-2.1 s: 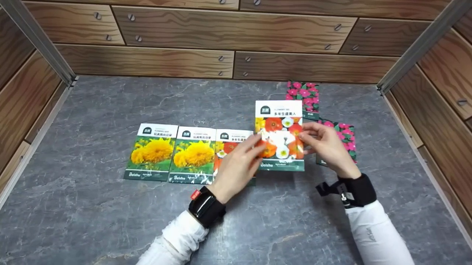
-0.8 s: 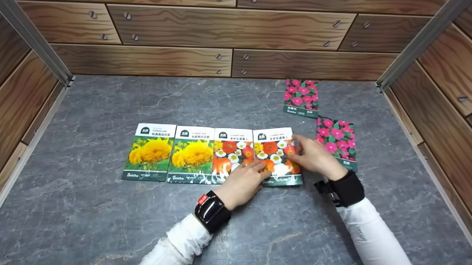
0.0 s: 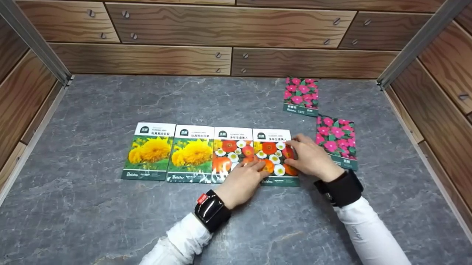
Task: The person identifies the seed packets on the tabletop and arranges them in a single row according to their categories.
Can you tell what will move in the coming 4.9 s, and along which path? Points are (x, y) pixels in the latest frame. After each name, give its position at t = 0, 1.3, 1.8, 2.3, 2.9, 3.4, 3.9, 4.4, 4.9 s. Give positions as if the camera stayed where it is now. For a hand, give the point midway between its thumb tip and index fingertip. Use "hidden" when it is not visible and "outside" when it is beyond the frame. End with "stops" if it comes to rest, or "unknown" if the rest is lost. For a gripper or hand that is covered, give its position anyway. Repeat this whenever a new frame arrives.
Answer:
pink periwinkle seed packet: (336, 141) (336, 141) (336, 141) (337, 141) (336, 141) (342, 140) (339, 139) (323, 135) (316, 135)
left hand: (271, 179) (275, 168) (281, 153) (310, 145) (328, 160) (327, 160) (319, 142) (305, 144) (302, 146)
right hand: (290, 155) (291, 148) (319, 148) (348, 137) (351, 140) (363, 142) (363, 140) (345, 136) (340, 138)

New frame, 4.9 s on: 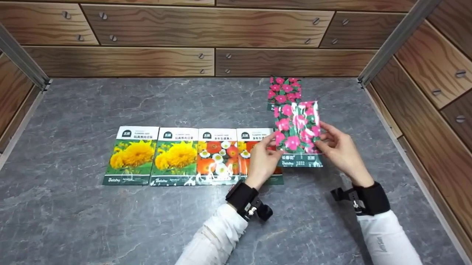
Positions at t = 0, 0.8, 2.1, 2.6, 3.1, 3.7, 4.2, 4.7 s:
pink periwinkle seed packet: (298, 134) (305, 142) (298, 153) stops
pink periwinkle seed packet: (285, 92) (285, 92) (285, 92) (285, 92) (285, 92) (285, 92) (285, 95) (262, 99)
left hand: (286, 145) (307, 167) (293, 182) (293, 182) (299, 165) (286, 145) (264, 127) (247, 119)
right hand: (322, 136) (328, 143) (316, 154) (315, 155) (317, 151) (304, 134) (295, 117) (276, 120)

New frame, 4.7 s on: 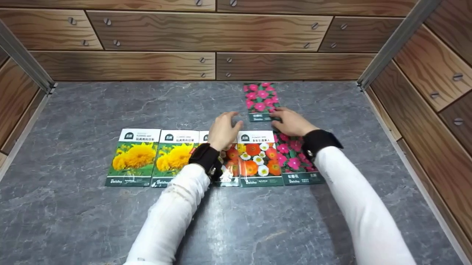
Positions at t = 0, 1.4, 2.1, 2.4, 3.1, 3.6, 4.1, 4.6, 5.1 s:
pink periwinkle seed packet: (262, 102) (248, 96) (254, 119) (260, 125) (268, 127) (271, 127) (300, 132) (326, 138) (337, 141)
left hand: (247, 122) (239, 107) (241, 127) (247, 131) (254, 136) (258, 138) (286, 144) (315, 152) (333, 172)
right hand: (276, 122) (273, 109) (280, 135) (286, 132) (292, 130) (295, 130) (324, 134) (349, 140) (359, 142)

